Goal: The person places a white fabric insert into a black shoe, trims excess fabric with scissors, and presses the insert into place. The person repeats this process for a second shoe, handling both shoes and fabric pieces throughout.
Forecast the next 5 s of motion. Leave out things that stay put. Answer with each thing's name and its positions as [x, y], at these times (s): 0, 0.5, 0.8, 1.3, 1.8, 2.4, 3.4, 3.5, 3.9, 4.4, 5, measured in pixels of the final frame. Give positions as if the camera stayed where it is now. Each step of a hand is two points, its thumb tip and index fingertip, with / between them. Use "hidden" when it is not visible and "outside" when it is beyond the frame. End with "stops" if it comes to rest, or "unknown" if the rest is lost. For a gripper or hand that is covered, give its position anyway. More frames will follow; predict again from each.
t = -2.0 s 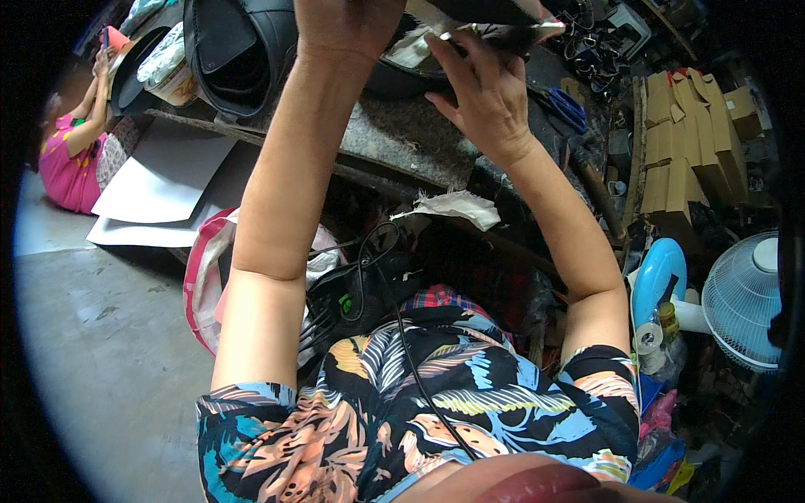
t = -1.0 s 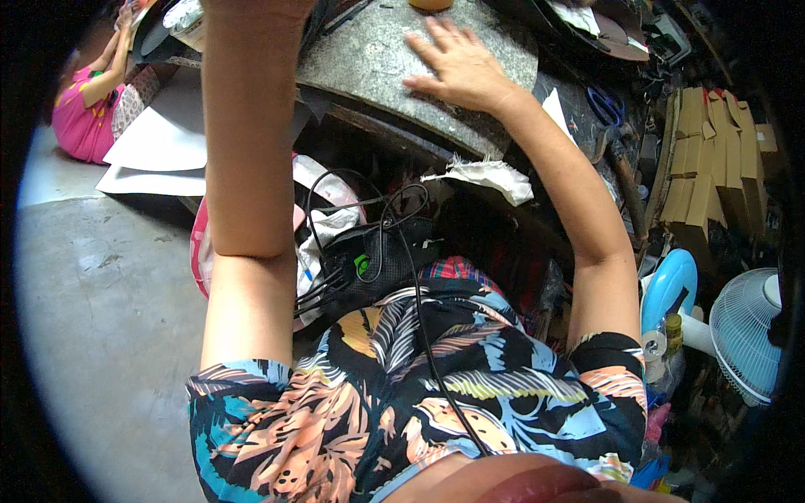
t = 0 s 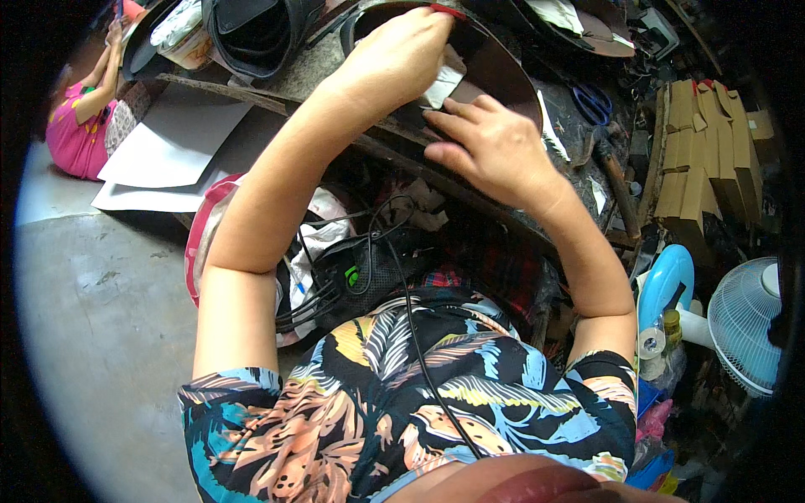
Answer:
black shoe upper with red tag: [472, 63] [381, 41] [377, 48] [409, 59] [400, 35] [426, 39] [429, 26] [430, 25] [427, 33] stops
frayed white fabric insert: [441, 83] [468, 32] [471, 41] [495, 91] [471, 106] [487, 119] [469, 140] [467, 140] [465, 143] stops
left hand: [453, 47]/[446, 26] [487, 83]/[486, 73] [470, 58]/[477, 34] [499, 149]/[495, 134] [455, 89]/[462, 63] [450, 106]/[458, 61] [464, 74]/[462, 43] [465, 77]/[465, 41] [456, 85]/[456, 72] [449, 73]/[457, 64] [452, 77]/[462, 59]
right hand: [431, 156]/[443, 121] [474, 106]/[474, 74] [477, 105]/[476, 72] [471, 105]/[473, 76] [468, 77]/[489, 38] [536, 124]/[540, 111] [487, 83]/[496, 74] [486, 85]/[492, 78] [489, 72]/[483, 66] [465, 77]/[464, 63] [480, 70]/[482, 69]

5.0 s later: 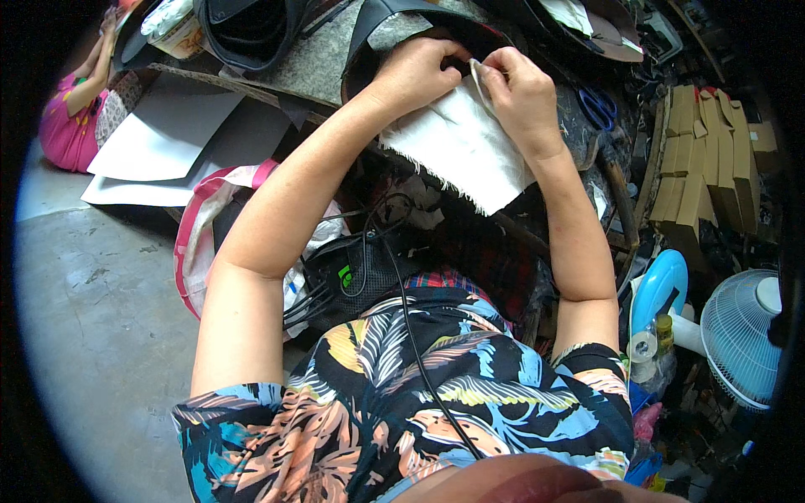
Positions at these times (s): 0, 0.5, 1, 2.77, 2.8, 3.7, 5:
black shoe upper with red tag: [430, 28] [437, 23] [440, 37] [463, 48] stops
frayed white fabric insert: [465, 145] [481, 139] [491, 148] [486, 129] [487, 129] [500, 101] [487, 127]
left hand: [454, 73]/[466, 54] [480, 86]/[468, 55] [497, 138]/[516, 109] [420, 109]/[430, 97] [422, 110]/[433, 99] [433, 98]/[432, 89] [436, 80]/[443, 65]
right hand: [485, 67]/[487, 66] [508, 59]/[512, 52] [516, 61]/[523, 51] [464, 113]/[465, 91] [465, 113]/[466, 92] [496, 81]/[478, 77] [478, 112]/[464, 96]

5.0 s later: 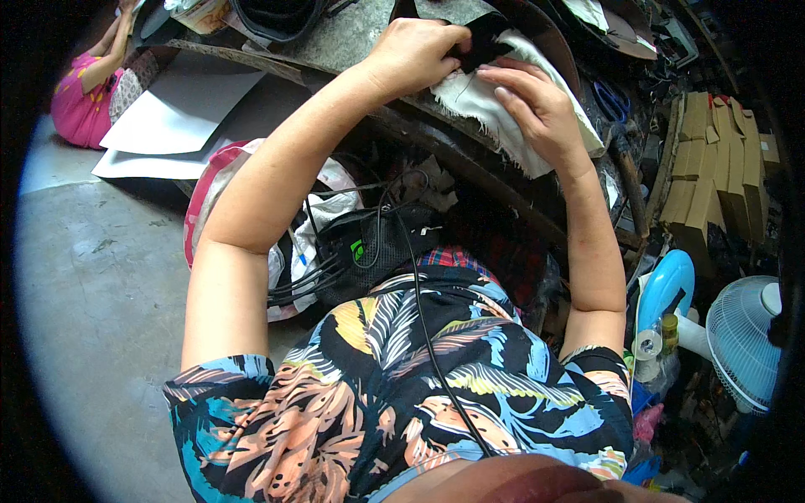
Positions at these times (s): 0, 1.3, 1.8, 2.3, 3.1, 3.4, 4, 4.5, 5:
frayed white fabric insert: [506, 111] [526, 108] [525, 111] [514, 111] [507, 111] [506, 107] [514, 110] stops
blue-handled scissors: [608, 98] [606, 101] [639, 102] [547, 109] [540, 111] [542, 113] [548, 77] [545, 78] [546, 92]
left hand: [456, 64]/[464, 49] [463, 80]/[453, 69] [449, 65]/[445, 61] [464, 59]/[455, 52] [437, 62]/[448, 48] [435, 61]/[450, 48] [458, 56]/[456, 47] [457, 53]/[455, 46] [455, 55]/[448, 47]
right hand: [497, 94]/[484, 78] [620, 117]/[619, 101] [658, 129]/[659, 109] [565, 141]/[581, 121] [553, 139]/[569, 120] [561, 137]/[572, 118] [578, 102]/[583, 74] [575, 97]/[576, 74] [565, 116]/[576, 91]

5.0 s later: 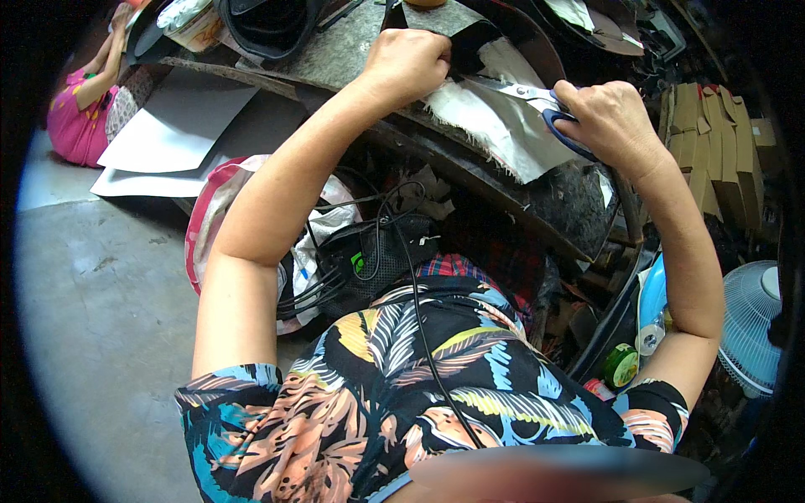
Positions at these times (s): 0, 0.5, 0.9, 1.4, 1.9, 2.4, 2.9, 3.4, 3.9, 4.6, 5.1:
black shoe upper with red tag: [473, 38] [468, 36] [467, 39] [470, 39] [469, 43] [470, 46] [472, 46] [474, 40] [460, 24] [455, 35] [455, 23]
frayed white fabric insert: [506, 116] [513, 104] [509, 103] [523, 101] [515, 101] [516, 103] [507, 125] [500, 133] [480, 139] [473, 150] [458, 150]
blue-handled scissors: [536, 96] [618, 102] [607, 99] [615, 107] stops
left hand: [444, 64]/[437, 56] [444, 83]/[431, 66] [434, 73]/[430, 63] [440, 68]/[434, 61] [438, 98]/[447, 84] [436, 102]/[451, 71] [460, 135]/[467, 92] [453, 93]/[441, 82] [445, 84]/[464, 69] [482, 82]/[488, 76] [491, 65]/[490, 47]
right hand: [556, 118]/[566, 93] [630, 119]/[635, 106] [616, 111]/[620, 100] [430, 141]/[440, 87] [480, 93]/[472, 78] [479, 94]/[474, 78] [501, 88]/[507, 56] [538, 64]/[535, 55] [513, 67]/[505, 67] [526, 64]/[509, 70] [518, 72]/[505, 75]

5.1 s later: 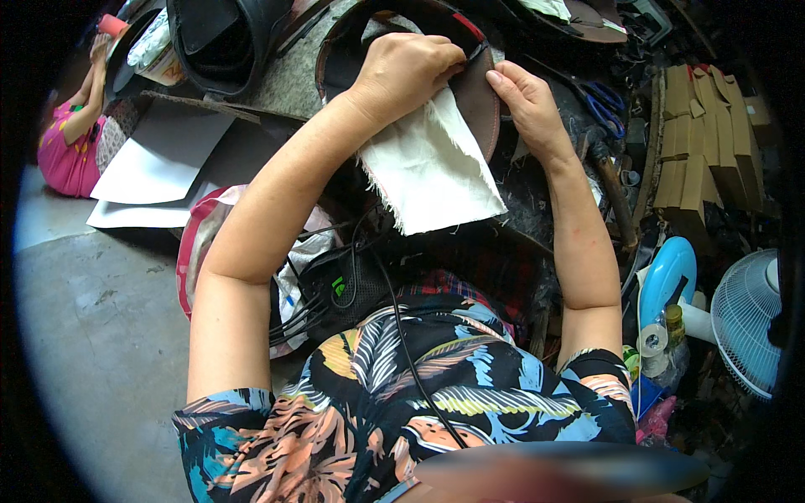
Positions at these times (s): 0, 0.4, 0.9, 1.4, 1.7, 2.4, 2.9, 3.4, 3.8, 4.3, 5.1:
black shoe upper with red tag: [415, 31] [416, 30] [415, 34] [414, 37] [417, 34] [414, 23] [424, 27] [428, 30] [428, 26] [435, 32] [442, 39]
frayed white fabric insert: [430, 166] [428, 165] [439, 164] [440, 167] [439, 163] [434, 158] [452, 150] [459, 155] [459, 152] [471, 161] [475, 165]
left hand: [458, 71]/[455, 52] [456, 67]/[446, 53] [452, 66]/[449, 54] [451, 72]/[449, 61] [451, 72]/[450, 59] [449, 68]/[449, 58] [455, 67]/[451, 56] [475, 80]/[476, 51] [476, 58]/[471, 47] [483, 74]/[486, 62] [492, 97]/[502, 90]
right hand: [487, 76]/[474, 80] [479, 73]/[482, 69] [462, 74]/[470, 62] [464, 80]/[478, 63] [464, 79]/[481, 64] [420, 116]/[450, 85] [502, 88]/[509, 87] [498, 80]/[509, 80] [494, 69]/[502, 75] [495, 66]/[497, 64] [534, 66]/[545, 40]

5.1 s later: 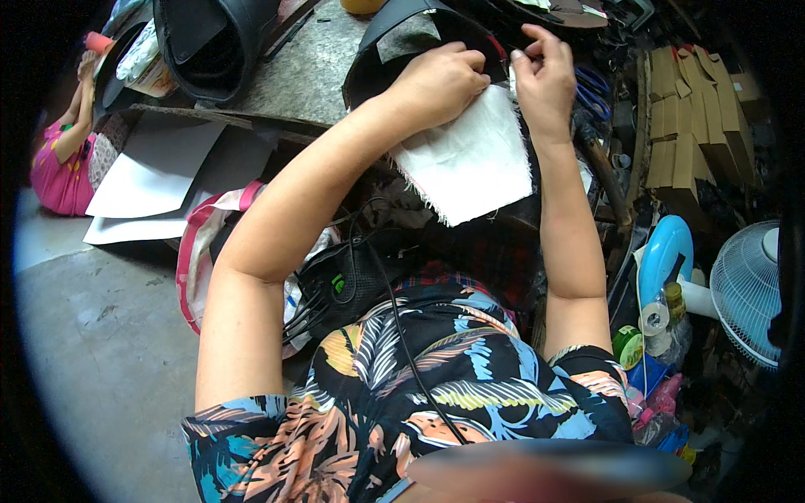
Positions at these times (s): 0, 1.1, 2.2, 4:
black shoe upper with red tag: [425, 35] [413, 47] [428, 61] [429, 44]
frayed white fabric insert: [465, 156] [454, 161] [472, 154] [480, 113]
yellow glue jar with blue rim: [362, 5] [362, 5] outside [370, 20]
left hand: [478, 87]/[487, 80] [449, 112]/[461, 86] outside [402, 107]/[394, 93]
right hand: [517, 55]/[526, 29] [480, 121]/[478, 85] outside [496, 25]/outside

